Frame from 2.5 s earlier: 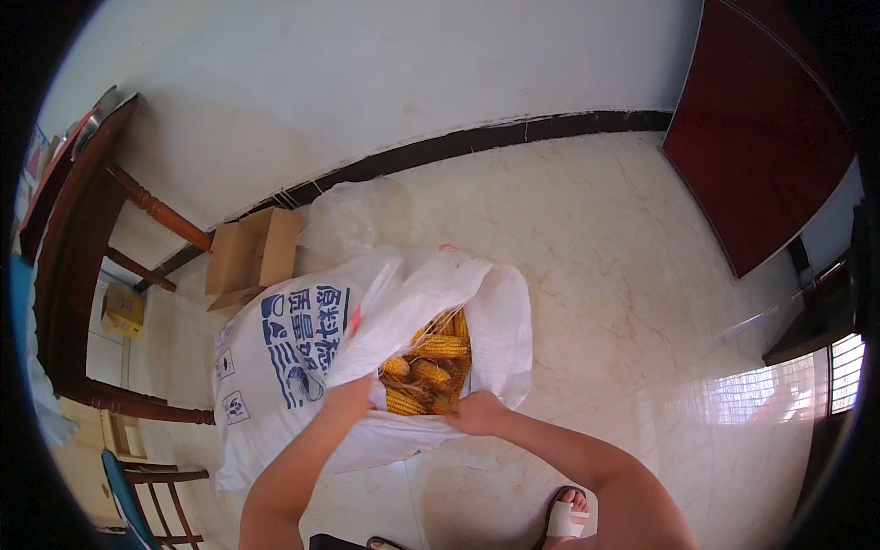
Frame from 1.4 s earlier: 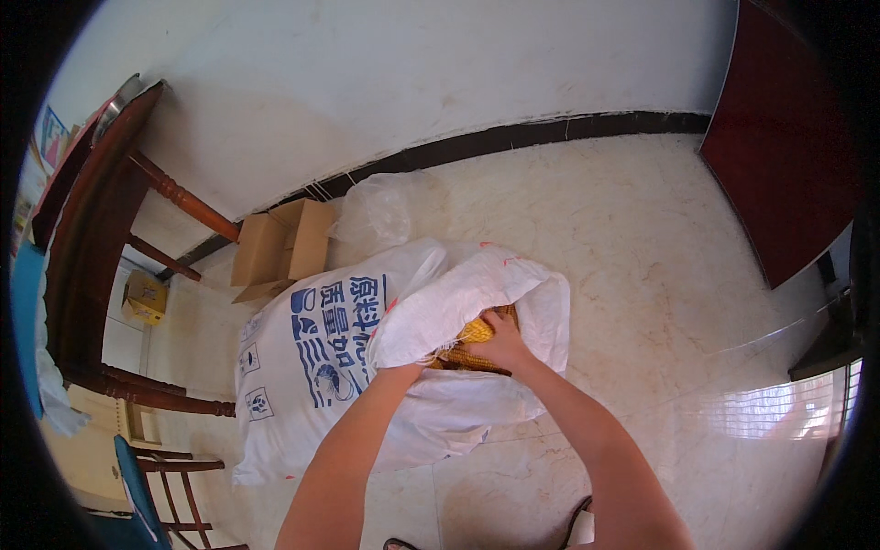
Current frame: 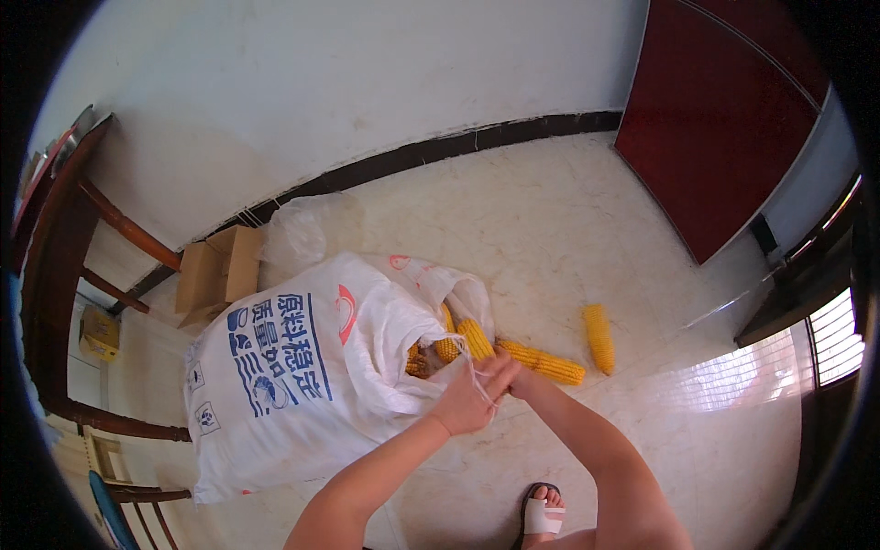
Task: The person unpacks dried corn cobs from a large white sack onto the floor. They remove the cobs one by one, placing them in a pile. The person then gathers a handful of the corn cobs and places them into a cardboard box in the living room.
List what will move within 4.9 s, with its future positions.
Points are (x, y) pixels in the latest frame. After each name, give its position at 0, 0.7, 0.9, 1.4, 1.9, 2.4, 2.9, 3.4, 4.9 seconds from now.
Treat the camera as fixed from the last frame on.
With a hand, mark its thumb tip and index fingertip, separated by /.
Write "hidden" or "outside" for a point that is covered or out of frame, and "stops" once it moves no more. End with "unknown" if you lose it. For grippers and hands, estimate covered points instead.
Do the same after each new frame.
dried yellow corn cob: (476, 341) (482, 399) stops
dried yellow corn cob: hidden (439, 322) (440, 322) (526, 359) (523, 387) stops
dried yellow corn cob: hidden (406, 358) (406, 358) (411, 375) (446, 384) (493, 375) (565, 395) stops
left hand: (505, 397)/(512, 368) (379, 361)/(386, 347) (375, 362)/(380, 347) (393, 385)/(403, 355) (445, 395)/(437, 367) (428, 402)/(427, 400) (458, 441)/(435, 432) (408, 380)/(395, 359) (386, 368)/(361, 295)
right hand: (481, 354)/(477, 347) (440, 343)/(445, 316) (439, 354)/(451, 312) (541, 376)/(547, 348) (444, 404)/(445, 372) (526, 353)/(520, 336) (515, 368)/(522, 351) (443, 393)/(437, 385) (468, 307)/(462, 293)

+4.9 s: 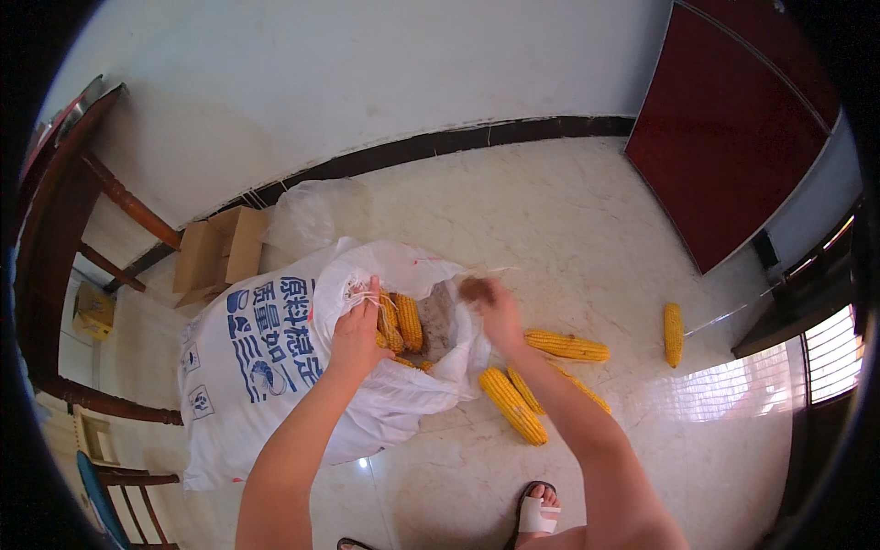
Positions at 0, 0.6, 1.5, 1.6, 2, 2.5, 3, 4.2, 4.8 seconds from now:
dried yellow corn cob: hidden hidden hidden hidden hidden hidden (400, 365) (400, 365) (418, 363)
brown clump of corn silk: (474, 290) hidden hidden hidden hidden hidden hidden (427, 315) (428, 315)
left hand: (393, 356)/(374, 280) (374, 395)/(361, 310) (368, 419)/(360, 353) (366, 422)/(361, 352) (363, 420)/(359, 353) (351, 423)/(352, 356) (354, 418)/(356, 359) (376, 415)/(387, 370) (385, 420)/(380, 393)
right hand: (481, 299)/(476, 284) (432, 397)/(437, 391) (418, 349)/(415, 347) (457, 319)/(451, 321) (403, 371)/(395, 361) (395, 387)/(402, 367) (439, 345)/(433, 340) (446, 334)/(447, 326) (448, 363)/(465, 338)

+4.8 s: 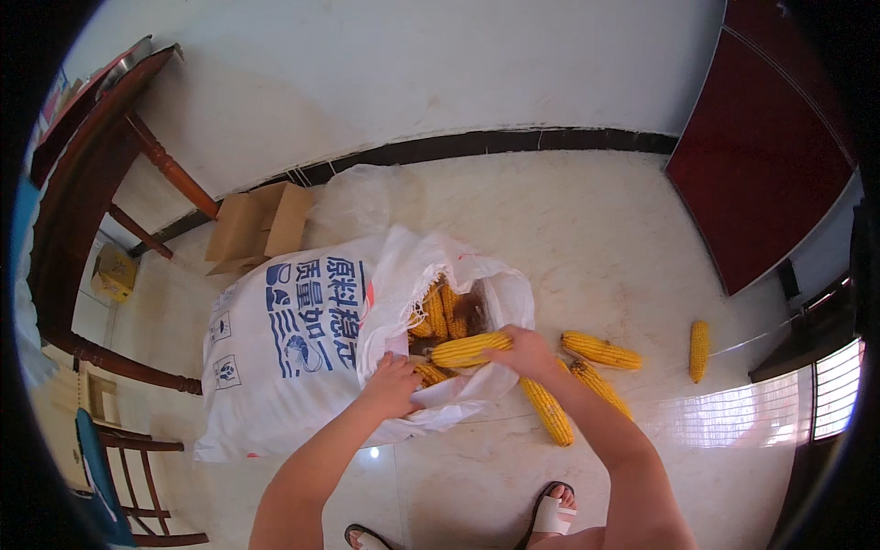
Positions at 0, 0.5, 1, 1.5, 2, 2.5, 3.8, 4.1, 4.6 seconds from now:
dried yellow corn cob: (470, 349) (598, 329) (701, 246) stops
dried yellow corn cob: hidden (436, 364) (436, 350) (440, 353) (590, 324) (583, 326) (552, 389) stops
dried yellow corn cob: hidden hidden hidden (430, 372) (435, 369) (447, 339) (537, 367) (533, 376) (525, 385)
left hand: (419, 408)/(417, 381) (435, 407)/(436, 372) (437, 410)/(435, 384) (413, 376)/(413, 368) (421, 373)/(426, 362) (456, 355)/(435, 323) (548, 379)/(520, 397) (528, 397)/(513, 388) (517, 411)/(500, 400)
right hand: (489, 355)/(506, 333) (615, 340)/(622, 348) (519, 339)/(516, 321) (455, 367)/(462, 345) (602, 339)/(602, 345) (595, 353)/(596, 346) (524, 417)/(523, 415) (564, 372)/(554, 381) (571, 334)/(556, 349)

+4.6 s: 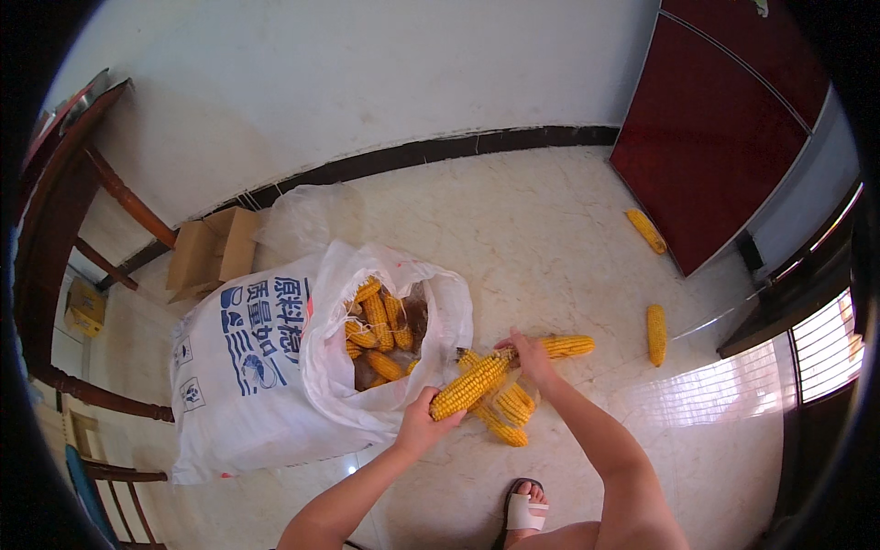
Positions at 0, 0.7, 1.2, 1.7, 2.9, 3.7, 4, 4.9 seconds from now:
dried yellow corn cob: (557, 346) (557, 346) (557, 346) (557, 346) (557, 346) (557, 346) (557, 346) (536, 339)
dried yellow corn cob: (507, 406) (507, 406) (507, 406) (507, 406) (507, 406) (504, 404) (494, 386) (494, 380)
dried yellow corn cob: (469, 385) (457, 423) (486, 423) (466, 376) (467, 357) (457, 354) stops
dry corn husk leaf: hidden hidden hidden hidden hidden (477, 369) (496, 382) (597, 332)
left hand: (463, 411)/(445, 402) (446, 447)/(430, 431) (474, 448)/(457, 433) (463, 404)/(447, 405) (466, 364)/(458, 378) (486, 392)/(496, 397) (483, 388)/(490, 397) (501, 399)/(478, 387)
right hand: (512, 331)/(500, 348) (409, 319)/(414, 302) (512, 377)/(521, 374) (514, 422)/(527, 393) (523, 401)/(521, 384) (516, 408)/(509, 417) (550, 385)/(550, 396) (575, 354)/(577, 366)

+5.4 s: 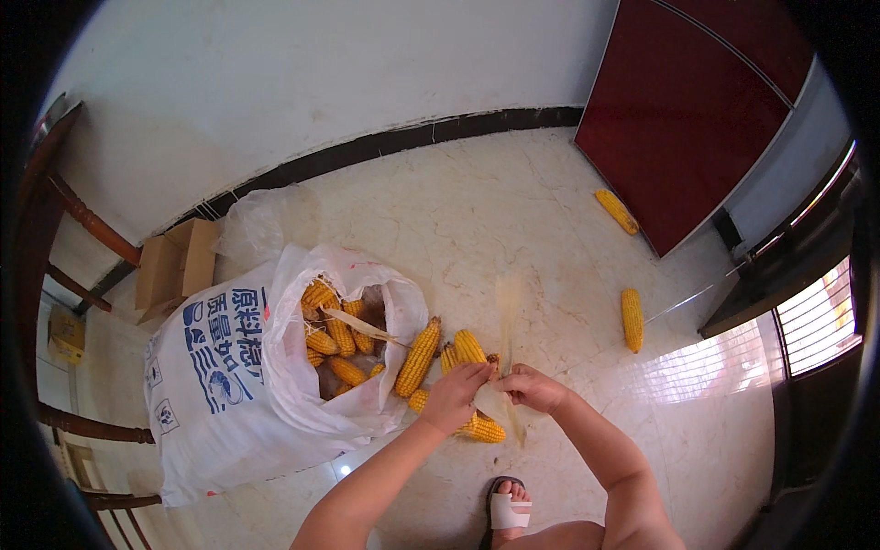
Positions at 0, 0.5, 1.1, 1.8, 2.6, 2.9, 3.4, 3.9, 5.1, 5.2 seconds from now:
dried yellow corn cob: hidden hidden hidden hidden hidden hidden hidden hidden (353, 369) (378, 375)
dried yellow corn cob: hidden hidden hidden hidden hidden (347, 370) (347, 370) (349, 366) (417, 360) (435, 367)
dry corn husk strip: (359, 326) (359, 326) (359, 326) (359, 326) (354, 318) (386, 322) hidden hidden hidden hidden
dry corn husk leaf: (509, 323) hidden hidden (505, 352) (377, 374) (401, 338) hidden hidden hidden hidden
dry corn husk leaf: (495, 396) (395, 386) (380, 358) (371, 334) (338, 345) (405, 300) hidden hidden hidden hidden
left hand: (485, 390)/(486, 366) (437, 380)/(445, 383) (410, 373)/(418, 392) (388, 359)/(397, 379) (353, 375)/(349, 353) (343, 417)/(329, 386) (323, 380)/(320, 370) (329, 358)/(331, 344) (338, 359)/(317, 335) (359, 355)/(341, 336)
right hand: (496, 376)/(506, 395) (458, 358)/(446, 382) (474, 372)/(459, 386) (478, 380)/(488, 399) (363, 349)/(363, 348) (414, 332)/(414, 327) (368, 338)/(366, 327) (365, 373)/(363, 348) (422, 345)/(409, 338) (431, 351)/(421, 347)

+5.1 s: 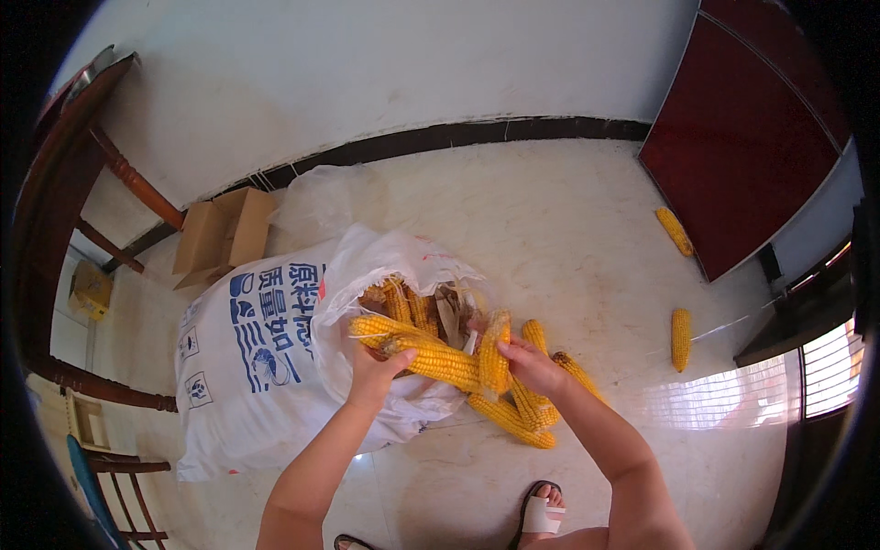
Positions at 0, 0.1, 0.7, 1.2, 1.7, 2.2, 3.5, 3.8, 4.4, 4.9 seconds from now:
dried yellow corn cob: (385, 331) (404, 333) (516, 387) (503, 405) stops
dried yellow corn cob: (439, 363) (462, 370) (570, 396) (573, 391) (578, 374) stops
dried yellow corn cob: (494, 357) (509, 366) (589, 381) (584, 372) (617, 376) stops
dried yellow corn cob: (397, 301) (397, 301) (397, 301) (397, 301) (397, 301) (400, 312) (394, 351) (407, 333) (403, 347) (389, 360)
dried yellow corn cob: (419, 311) (419, 311) (419, 311) (419, 311) (419, 311) (427, 321) (478, 325) (472, 338) (439, 376) (401, 402)
left hand: (413, 350)/(389, 322) (436, 347)/(414, 326) (520, 370)/(500, 373) (500, 395)/(484, 395) (411, 347)/(401, 339) (412, 331)/(397, 337) (386, 361)/(390, 369) (401, 363)/(403, 359) (386, 358)/(378, 353) (346, 368)/(360, 365)
right hand: (499, 343)/(481, 335) (507, 350)/(490, 345) (582, 395)/(572, 359) (574, 392)/(587, 347) (451, 353)/(450, 338) (425, 349)/(445, 336) (502, 324)/(496, 341) (509, 345)/(499, 341) (463, 371)/(459, 356) (486, 314)/(484, 289)

